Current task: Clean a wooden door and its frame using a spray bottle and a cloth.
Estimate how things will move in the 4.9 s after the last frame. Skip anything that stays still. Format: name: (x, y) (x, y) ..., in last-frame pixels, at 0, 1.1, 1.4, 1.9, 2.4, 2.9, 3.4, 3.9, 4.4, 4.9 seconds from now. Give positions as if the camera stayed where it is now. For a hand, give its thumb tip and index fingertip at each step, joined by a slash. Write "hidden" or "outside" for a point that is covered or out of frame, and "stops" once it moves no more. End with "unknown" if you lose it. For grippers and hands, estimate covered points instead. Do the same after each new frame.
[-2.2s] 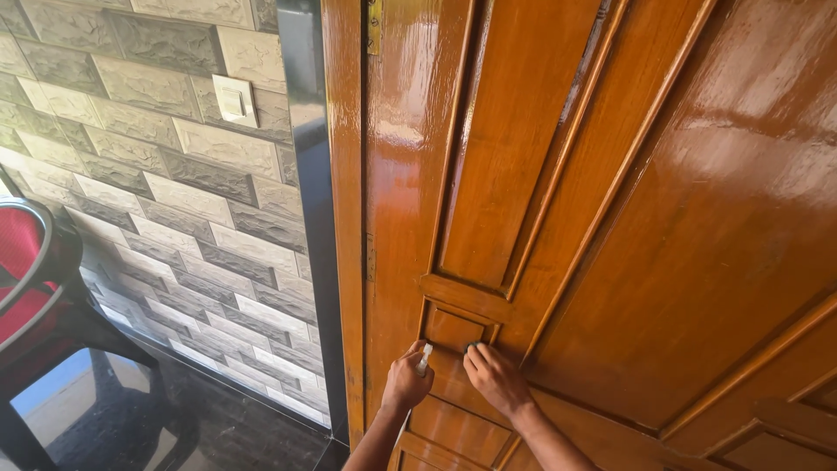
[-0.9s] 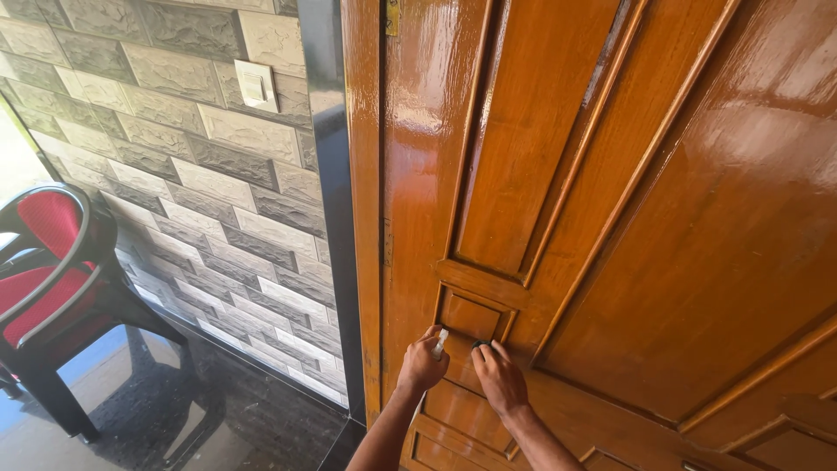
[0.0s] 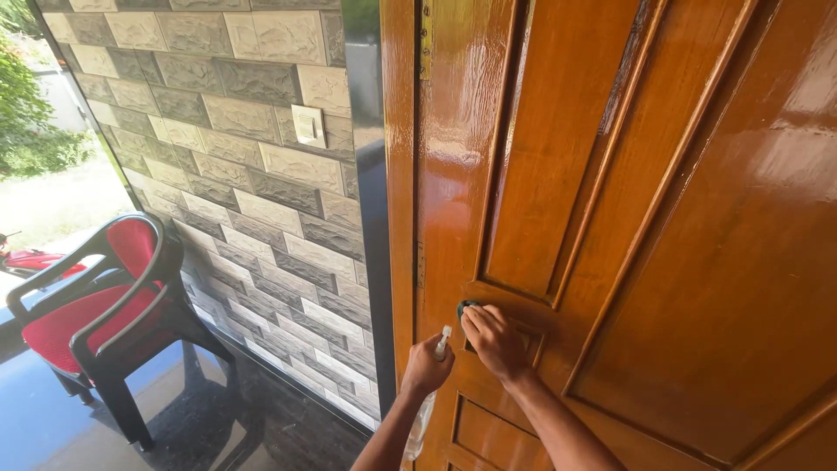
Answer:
clear plastic spray bottle: (425, 399) (453, 408) (471, 405) (446, 432) (464, 420) (469, 423) (472, 420) (480, 400) (483, 401) (468, 411)
dark green cloth: (467, 310) (500, 357) (514, 365) (509, 360) (518, 366) (507, 363) (508, 365) (512, 371) (510, 368) (515, 351)
left hand: (449, 346)/(446, 342) (479, 374)/(475, 369) (487, 381)/(482, 373) (493, 385)/(493, 379) (488, 379)/(485, 369) (491, 376)/(487, 369) (492, 380)/(485, 377) (492, 382)/(487, 377) (494, 381)/(489, 372) (489, 375)/(487, 363)
right hand: (469, 326)/(466, 317) (498, 376)/(489, 358) (517, 380)/(510, 362) (509, 382)/(506, 381) (515, 383)/(511, 368) (509, 384)/(500, 362) (508, 382)/(500, 363) (515, 386)/(508, 371) (514, 386)/(503, 369) (518, 373)/(519, 373)

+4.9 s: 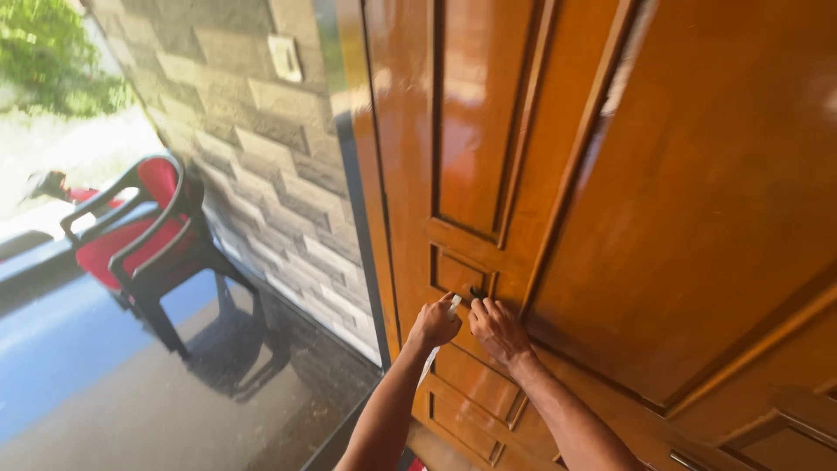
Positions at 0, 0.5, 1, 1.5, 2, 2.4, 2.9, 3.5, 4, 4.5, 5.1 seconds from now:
clear plastic spray bottle: (433, 351) (434, 354) (449, 374) (456, 350) (429, 320) (380, 320) (387, 311) (407, 266) (430, 264) (418, 291) (395, 293)
dark green cloth: (477, 296) (479, 289) (493, 317) (518, 242) (480, 244) (443, 230) (460, 251) (480, 213) (477, 186) (481, 197) (456, 213)
left hand: (455, 318)/(455, 307) (461, 300)/(455, 300) (478, 313)/(472, 314) (489, 293)/(485, 293) (458, 265)/(453, 267) (405, 266)/(402, 263) (416, 255)/(409, 261) (442, 195)/(434, 204) (472, 180)/(445, 192) (457, 220)/(451, 219) (428, 201)/(427, 215)
right hand: (479, 316)/(480, 316) (477, 303)/(479, 298) (505, 325)/(506, 322) (533, 248)/(530, 236) (492, 251)/(484, 231) (455, 234)/(451, 217) (469, 248)/(466, 232) (485, 196)/(489, 194) (490, 173)/(492, 180) (491, 164)/(493, 150) (466, 189)/(466, 187)

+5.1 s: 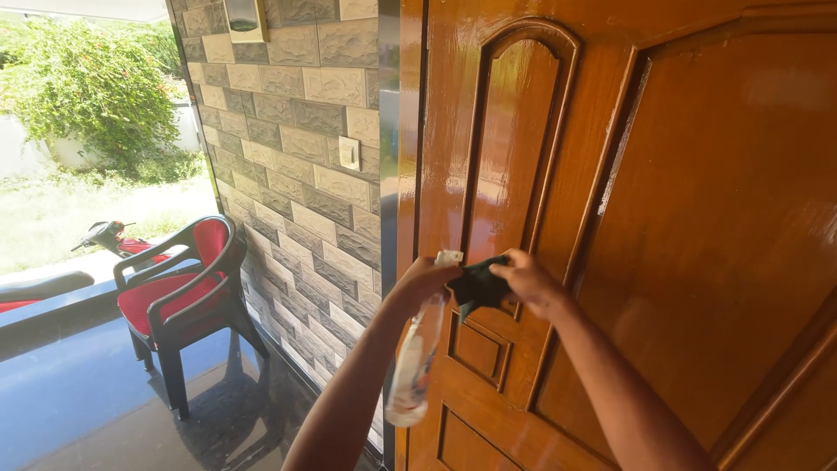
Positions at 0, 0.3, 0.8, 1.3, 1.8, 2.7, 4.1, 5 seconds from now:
clear plastic spray bottle: (418, 345) (439, 327) (426, 278) (420, 265) (422, 262) (446, 273) (424, 327) (439, 366)
dark green cloth: (480, 285) (482, 277) (490, 242) (494, 106) (479, 247) (492, 253) (477, 279) (497, 317)
left hand: (459, 271)/(456, 283) (469, 247)/(466, 261) (461, 201)/(459, 217) (455, 189)/(450, 206) (456, 190)/(450, 205) (481, 200)/(479, 212) (454, 261)/(451, 271) (472, 304)/(466, 313)
right hand: (491, 267)/(491, 267) (482, 263)/(478, 260) (478, 255)/(478, 255) (499, 129)/(491, 107) (477, 268)/(471, 259) (508, 255)/(504, 251) (467, 299)/(463, 282) (503, 314)/(497, 301)

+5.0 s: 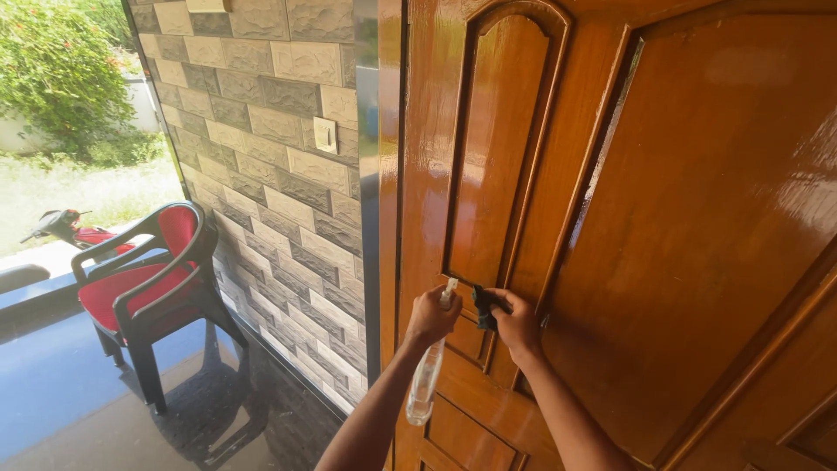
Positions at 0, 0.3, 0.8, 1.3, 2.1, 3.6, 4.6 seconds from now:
clear plastic spray bottle: (429, 361) (439, 368) (414, 387) (412, 396) (407, 405) (411, 408) (387, 403)
dark green cloth: (487, 306) (478, 316) (473, 334) (456, 343) (480, 335) (469, 340) (439, 347)
left hand: (461, 296)/(455, 304) (469, 308)/(460, 306) (454, 338)/(452, 333) (448, 321)/(442, 328) (443, 337)/(439, 347) (444, 351)/(442, 359) (419, 354)/(415, 363)
right hand: (493, 303)/(487, 290) (483, 307)/(477, 300) (487, 306)/(482, 308) (467, 317)/(458, 329) (481, 347)/(477, 331) (472, 356)/(471, 349) (434, 359)/(434, 353)

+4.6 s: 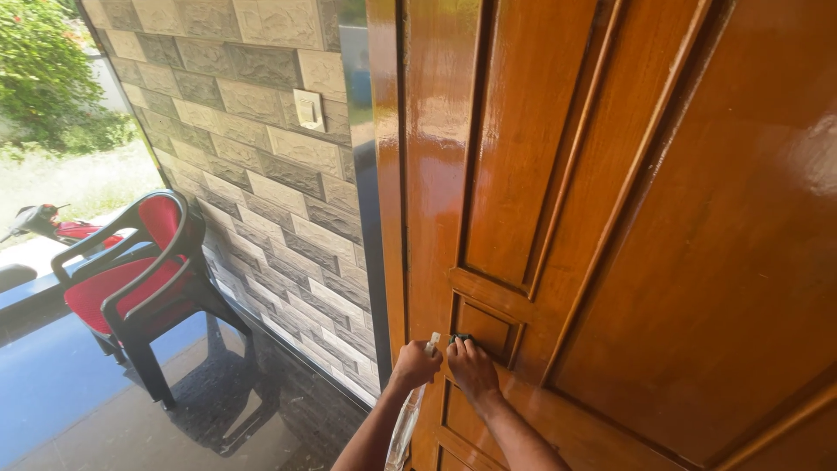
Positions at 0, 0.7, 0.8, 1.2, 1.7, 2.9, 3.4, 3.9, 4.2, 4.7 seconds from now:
clear plastic spray bottle: (409, 408) (443, 430) (445, 428) (474, 421) (474, 438) (488, 360) (428, 400) outside outside outside
dark green cloth: (460, 340) (503, 363) (510, 357) (557, 286) (530, 363) (553, 271) (450, 313) (193, 433) outside outside
left hand: (440, 352)/(436, 362) (479, 369)/(473, 381) (483, 365)/(476, 377) (509, 354)/(503, 368) (509, 372)/(505, 381) (527, 292)/(521, 298) (444, 320)/(436, 327) (180, 459)/(170, 468) outside outside
right hand: (456, 354)/(455, 347) (504, 382)/(504, 379) (513, 373)/(512, 370) (557, 305)/(549, 289) (530, 387)/(525, 365) (559, 292)/(549, 271) (452, 312)/(443, 298) (184, 430)/(180, 414) outside outside

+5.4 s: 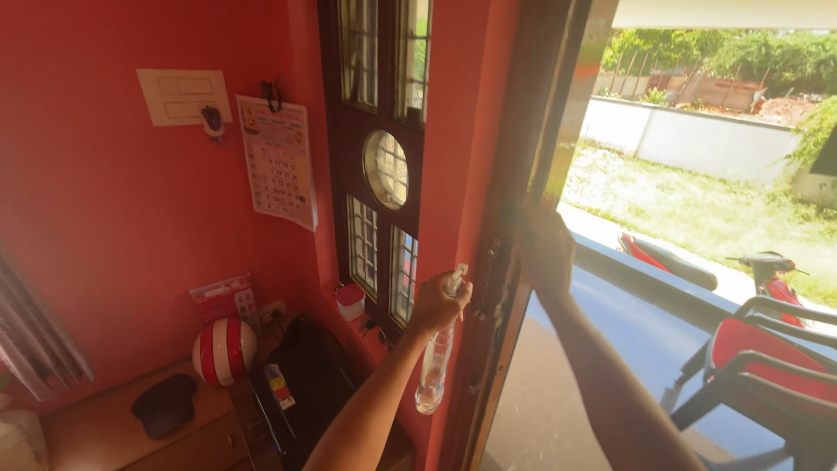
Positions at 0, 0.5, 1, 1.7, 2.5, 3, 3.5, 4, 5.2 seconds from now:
clear plastic spray bottle: (438, 349) (423, 323) (441, 301) (446, 312) (455, 296) (495, 261) (559, 108) (530, 82) (604, 83)
dark green cloth: (534, 225) (520, 236) (545, 224) (542, 199) (532, 245) (585, 170) outside outside outside
left hand: (470, 284)/(467, 293) (458, 264)/(455, 275) (477, 245)/(475, 255) (481, 258)/(479, 266) (488, 239)/(492, 233) (545, 198)/(535, 209) outside outside outside
right hand: (521, 224)/(518, 215) (516, 247)/(509, 227) (533, 229)/(534, 224) (540, 209)/(536, 205) (521, 248)/(531, 230) (594, 173)/(593, 158) outside outside outside

